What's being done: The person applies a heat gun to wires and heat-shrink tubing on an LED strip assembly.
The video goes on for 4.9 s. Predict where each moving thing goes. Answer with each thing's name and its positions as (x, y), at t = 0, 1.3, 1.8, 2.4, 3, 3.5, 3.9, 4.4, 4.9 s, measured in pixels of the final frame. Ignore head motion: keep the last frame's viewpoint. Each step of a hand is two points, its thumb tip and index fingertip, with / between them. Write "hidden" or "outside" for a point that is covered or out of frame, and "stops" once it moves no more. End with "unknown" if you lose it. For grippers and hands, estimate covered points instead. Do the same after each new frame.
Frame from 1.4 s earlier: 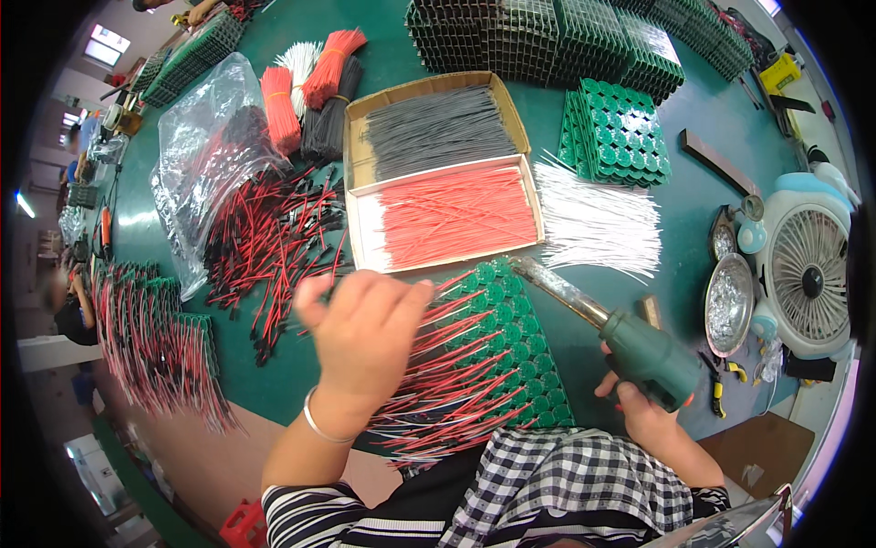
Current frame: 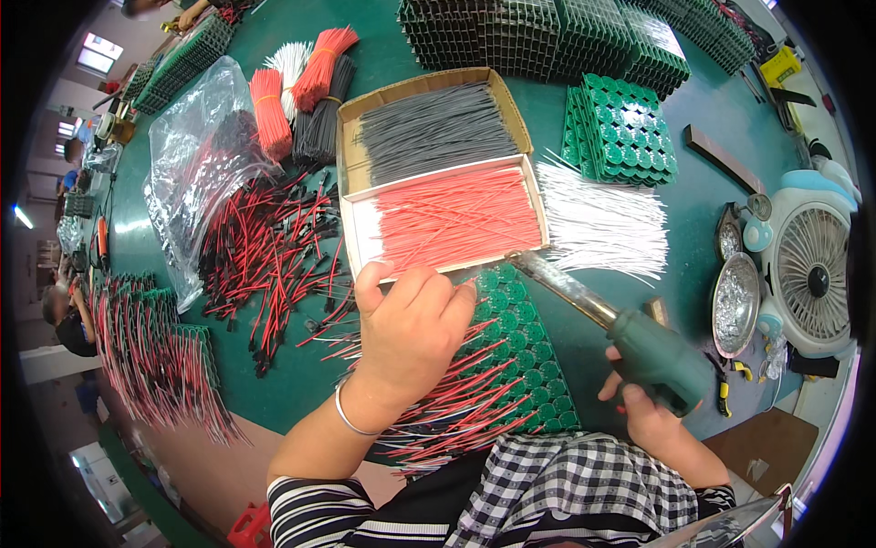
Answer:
green-handled soldering iron: (637, 342) (649, 338) (623, 364) (613, 363) (647, 358) (631, 382) (621, 380) (637, 376) (641, 385)
small bunch of thin wires: hidden (330, 340) (481, 303) (480, 300) (477, 307) (488, 321) (490, 321) (490, 321) (495, 331)
right hand: (615, 392)/(615, 350) (633, 391)/(637, 339) (618, 407)/(616, 359) (601, 413)/(599, 381) (630, 411)/(626, 364) (621, 428)/(617, 378) (606, 430)/(604, 402) (615, 419)/(610, 396) (631, 426)/(625, 386)

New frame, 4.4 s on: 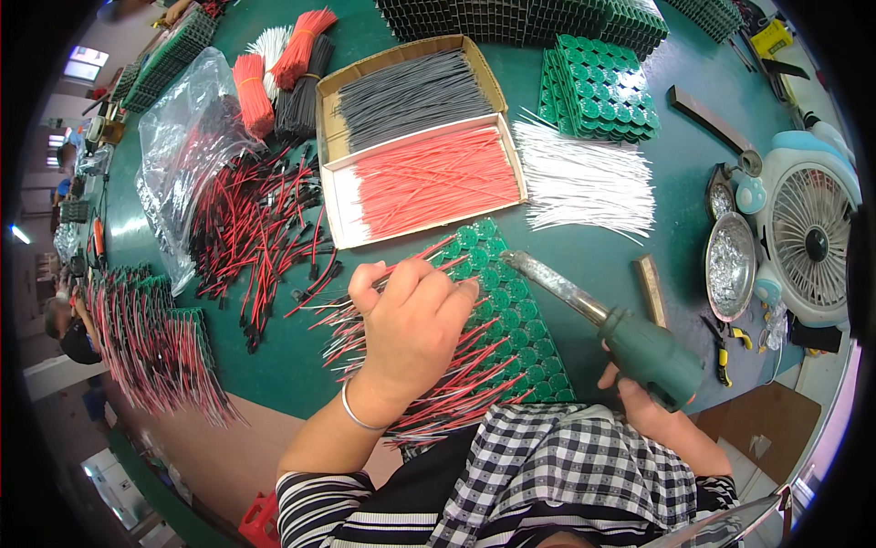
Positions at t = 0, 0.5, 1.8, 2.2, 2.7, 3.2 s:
green-handled soldering iron: (630, 338) (634, 349) (631, 360) (624, 372) (614, 372) (631, 370)
small bunch of thin wires: (472, 281) (476, 291) (480, 301) (489, 317) stops
left hand: (463, 297)/(466, 290) (461, 302)/(471, 299) (473, 316)/(476, 308) (480, 330)/(487, 327) stops
right hand: (608, 384)/(602, 360) (625, 392)/(618, 349) (623, 398)/(623, 352) (609, 413)/(606, 391) (603, 416)/(604, 386) (613, 411)/(608, 395)

